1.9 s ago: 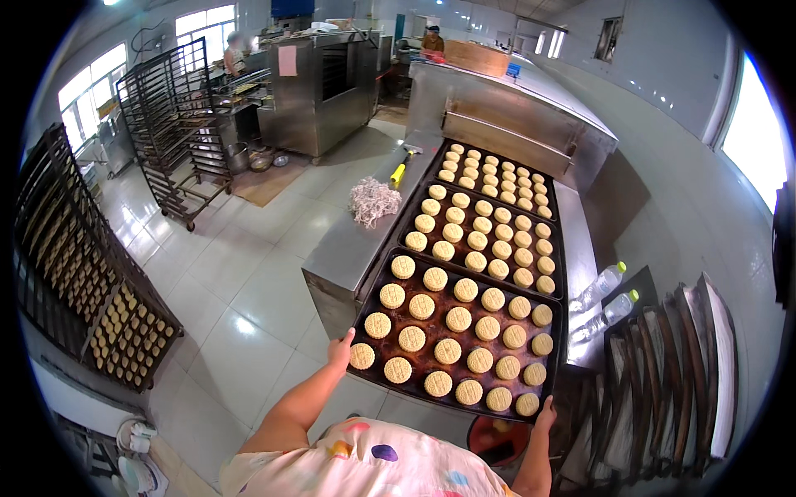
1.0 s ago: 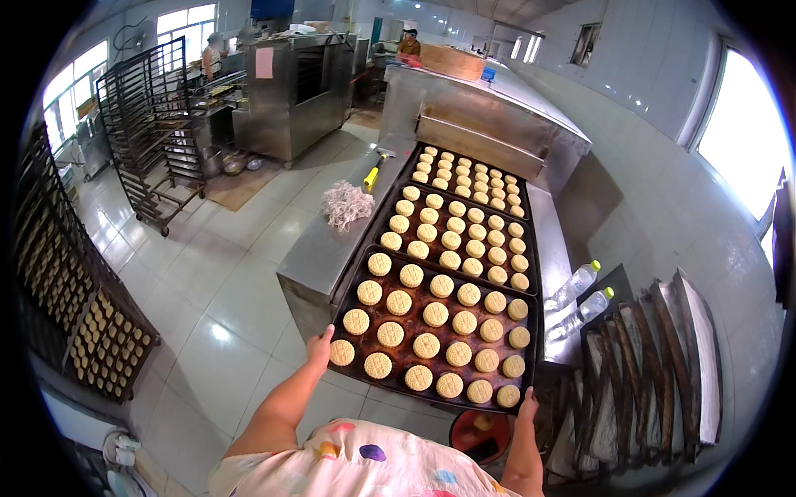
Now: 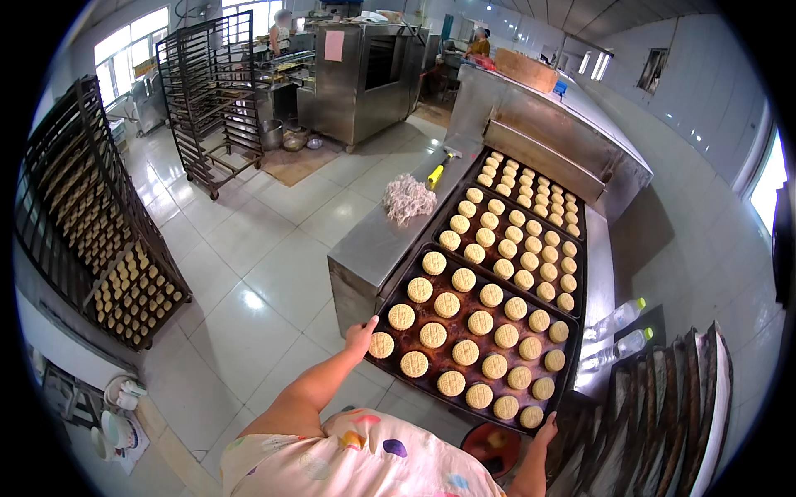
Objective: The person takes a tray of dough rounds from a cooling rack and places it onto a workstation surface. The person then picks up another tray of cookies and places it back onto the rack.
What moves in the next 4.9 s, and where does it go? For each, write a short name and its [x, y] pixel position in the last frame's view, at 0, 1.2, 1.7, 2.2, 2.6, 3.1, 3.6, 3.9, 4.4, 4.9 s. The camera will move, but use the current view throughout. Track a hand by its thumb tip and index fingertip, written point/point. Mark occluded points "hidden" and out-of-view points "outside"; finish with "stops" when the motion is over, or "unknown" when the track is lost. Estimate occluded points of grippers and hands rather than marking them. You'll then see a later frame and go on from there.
left hand: [374, 318]/[371, 332] [370, 309]/[369, 316] [370, 309]/[368, 321] [384, 315]/[382, 331] [383, 315]/[381, 320] [377, 311]/[375, 321] [379, 310]/[372, 325] [385, 310]/[378, 323] [376, 311]/[373, 322] [372, 305]/[364, 317]

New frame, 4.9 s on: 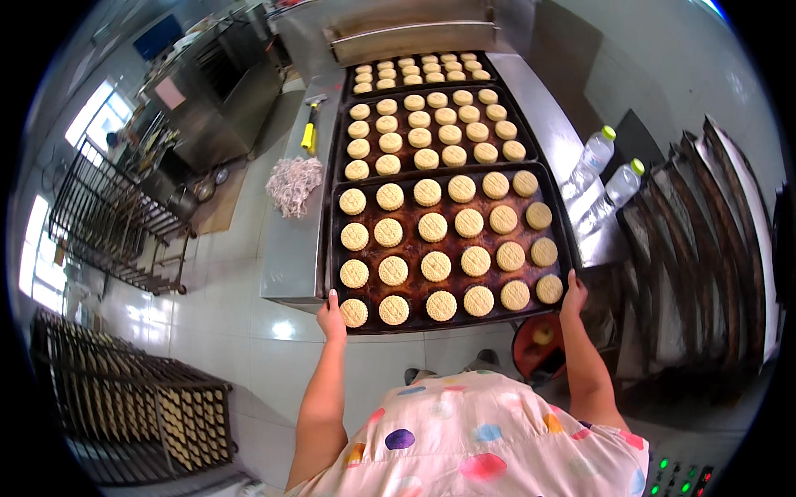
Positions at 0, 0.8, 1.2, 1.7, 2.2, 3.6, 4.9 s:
right hand: [573, 270]/[568, 277] [572, 270]/[571, 278] [572, 270]/[570, 279] [572, 271]/[570, 279] [569, 265]/[566, 274] [578, 259]/[578, 268] [562, 290]/[554, 291]

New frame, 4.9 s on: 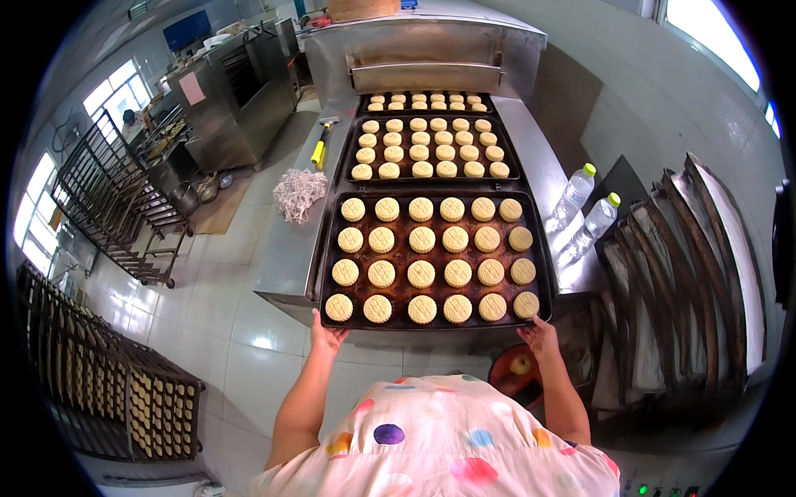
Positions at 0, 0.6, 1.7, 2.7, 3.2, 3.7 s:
black baking tray of dough rounds: [433, 257] [430, 240] [434, 234] [430, 222] stops
left hand: [314, 307]/[333, 309] [312, 285]/[329, 287] [317, 277]/[338, 282] outside/[394, 455] unknown
right hand: [538, 314]/[530, 315] [534, 292]/[532, 291] [531, 285]/[528, 283] [491, 318]/[485, 315] [487, 324]/[481, 319] [452, 343]/[447, 341]

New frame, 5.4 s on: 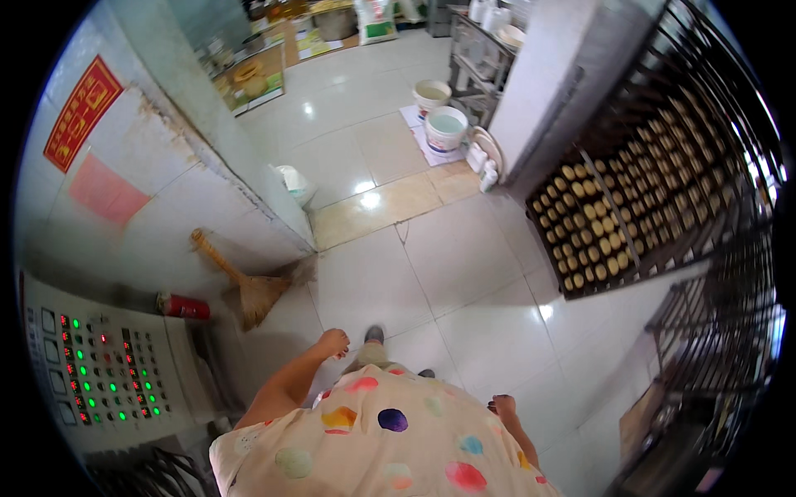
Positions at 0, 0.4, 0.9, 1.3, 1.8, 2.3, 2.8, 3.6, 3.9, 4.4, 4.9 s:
left hand: [346, 341]/[347, 349] [326, 264]/[327, 272] [318, 217]/[318, 223] [319, 183]/[320, 189] [293, 166]/[293, 172] [302, 165]/[303, 171] [290, 176]/[290, 183] [304, 162]/[303, 167] [303, 167]/[303, 173] [309, 183]/[309, 189] [322, 179]/[319, 181]
right hand: [493, 395]/[491, 397] [451, 295]/[451, 298] [448, 225]/[451, 231] [424, 144]/[424, 148] [417, 179]/[418, 184] [413, 151]/[415, 156] [411, 161]/[412, 166] [416, 172]/[417, 178] [419, 175]/[421, 180] [419, 179]/[420, 184] [432, 212]/[433, 217]

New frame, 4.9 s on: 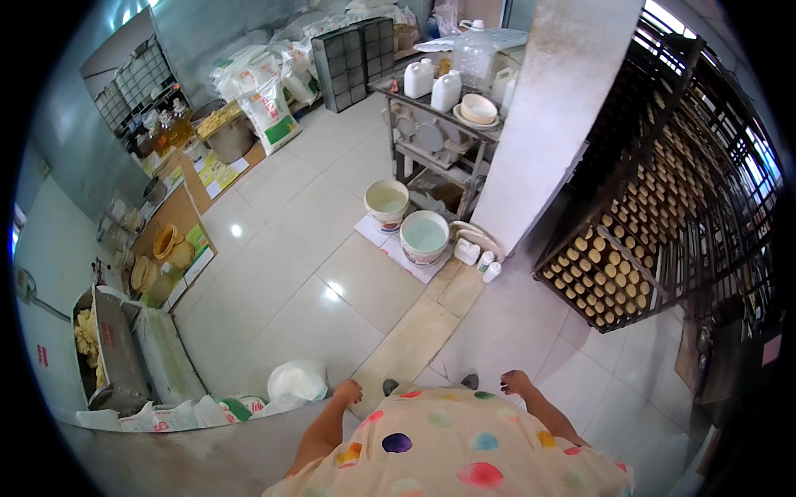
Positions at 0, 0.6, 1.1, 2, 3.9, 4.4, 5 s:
left hand: [362, 394]/[361, 398] [453, 352]/[452, 355] [456, 305]/[450, 305] [506, 317]/[500, 316] [468, 304]/[467, 301] [480, 311]/[475, 308] [477, 310]/[472, 307]
right hand: [502, 379]/[501, 379] [553, 385]/[553, 385] [525, 409]/[518, 415] [478, 433]/[470, 438] [514, 408]/[509, 411] stops

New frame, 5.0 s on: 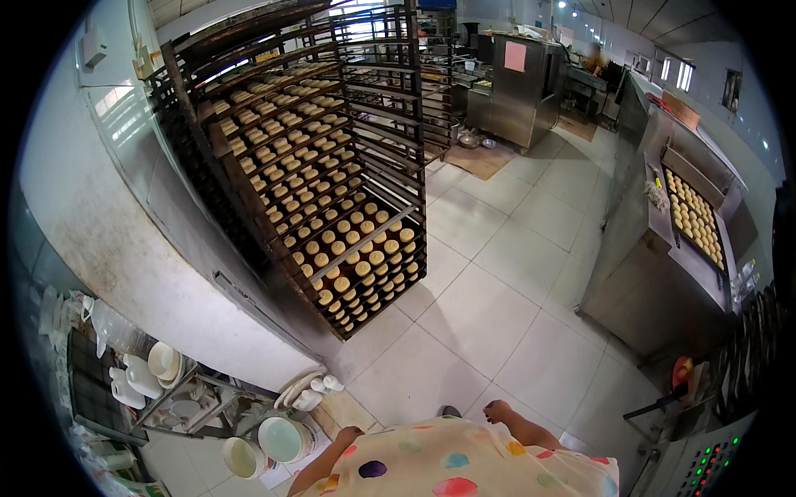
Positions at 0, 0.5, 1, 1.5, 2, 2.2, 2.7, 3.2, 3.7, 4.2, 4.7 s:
right hand: [483, 410]/[485, 414] [499, 418]/[501, 425] [493, 413]/[496, 421] [490, 414]/[492, 417] [493, 416]/[492, 423] [493, 417]/[493, 424] [496, 420]/[494, 427] [494, 417]/[495, 423] [498, 416]/[501, 417] [487, 410]/[491, 415] [488, 411]/[488, 418]

